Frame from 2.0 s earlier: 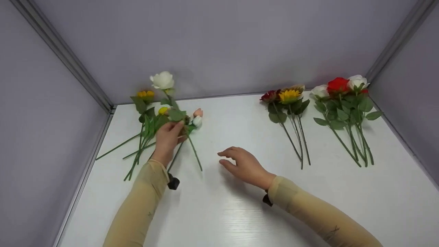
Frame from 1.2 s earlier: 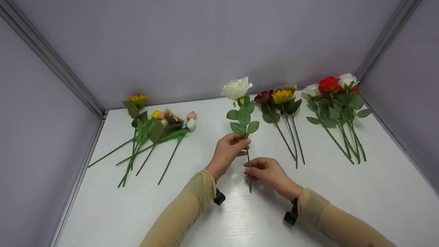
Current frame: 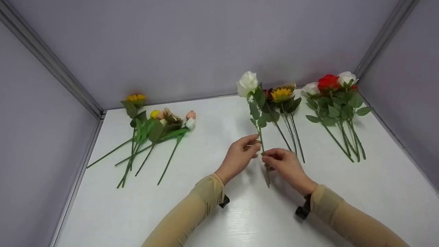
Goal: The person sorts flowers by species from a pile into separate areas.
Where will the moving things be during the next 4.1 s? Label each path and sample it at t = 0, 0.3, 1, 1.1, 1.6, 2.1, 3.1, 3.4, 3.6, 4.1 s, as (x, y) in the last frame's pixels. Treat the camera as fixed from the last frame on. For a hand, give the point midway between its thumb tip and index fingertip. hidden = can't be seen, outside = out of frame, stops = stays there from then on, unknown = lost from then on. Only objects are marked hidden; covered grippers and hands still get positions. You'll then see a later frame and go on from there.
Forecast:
white rose: (257, 115) (310, 96) (345, 102) (342, 103) stops
left hand: (261, 140) (288, 164) unknown
right hand: (263, 154) (311, 131) (350, 134) (348, 135) (345, 135) (349, 128) (219, 163) (190, 174) (189, 176) (198, 175)

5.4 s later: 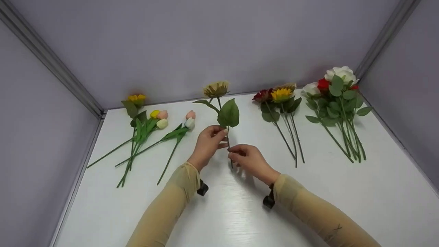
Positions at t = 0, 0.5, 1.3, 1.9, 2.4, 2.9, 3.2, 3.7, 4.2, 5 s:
beige sunflower: (223, 117) (229, 120) (237, 118) (258, 119) stops
left hand: (227, 128) (232, 125) (239, 129) (254, 154) unknown
right hand: (229, 152) (233, 156) (246, 147) (272, 136) (273, 136) (271, 135) (261, 134) (216, 157) (195, 177) (213, 165)

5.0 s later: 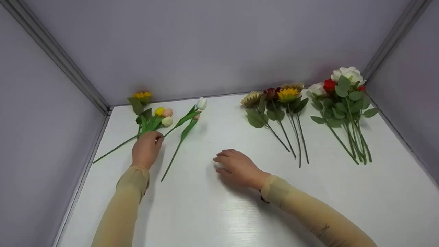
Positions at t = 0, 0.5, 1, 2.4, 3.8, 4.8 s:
white and blue tulip: (174, 128) (219, 114) (240, 114) (233, 124) (222, 127) (222, 127)
left hand: (165, 137) (215, 131) (242, 129) (236, 132) (215, 132) (180, 146)
right hand: (216, 163) (234, 152) (238, 152) (239, 156) (246, 152) (202, 174)

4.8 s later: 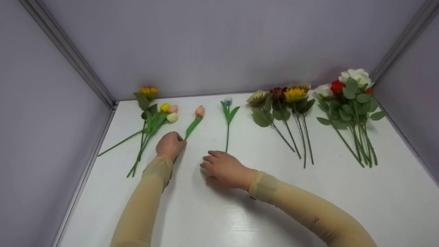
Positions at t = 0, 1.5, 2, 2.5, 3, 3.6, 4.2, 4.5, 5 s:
pink tulip: (187, 138) (243, 120) (244, 122) (241, 123) (217, 124) (218, 129) stops
left hand: (184, 143) (245, 127) (245, 131) (242, 132) (219, 128) (219, 132) (207, 131) (167, 130) (146, 140)
right hand: (206, 171) (244, 165) (244, 162) (241, 162) (238, 152) (239, 151) (239, 150) (228, 147) (188, 172)

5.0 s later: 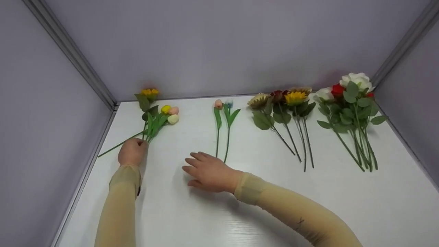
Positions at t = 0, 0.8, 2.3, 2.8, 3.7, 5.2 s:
yellow tulip: (149, 134) (146, 127) (237, 125) (231, 128) (207, 133) (207, 133)
left hand: (146, 142) (147, 133) (238, 137) (231, 137) (209, 136) (149, 144)
right hand: (188, 174) (205, 167) (238, 171) (236, 169) (227, 152) (187, 171)

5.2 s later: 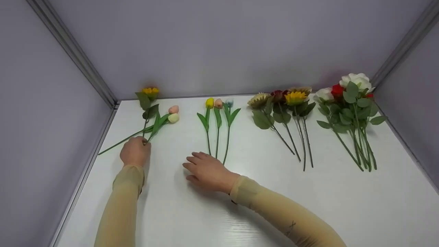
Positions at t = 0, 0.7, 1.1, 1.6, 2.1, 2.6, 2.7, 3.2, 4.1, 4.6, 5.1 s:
pink tulip: (153, 134) (151, 131) (163, 125) (226, 121) (248, 121) (250, 123) (249, 124) (249, 127) (224, 128) stops
left hand: (149, 142) (146, 139) (162, 132) (225, 134) (250, 134) (251, 139) (250, 140) (249, 143) (224, 134) (223, 136) (223, 140)
right hand: (187, 170) (200, 163) (208, 158) (236, 157) (246, 168) (245, 170) (245, 171) (243, 171) (238, 157) stops

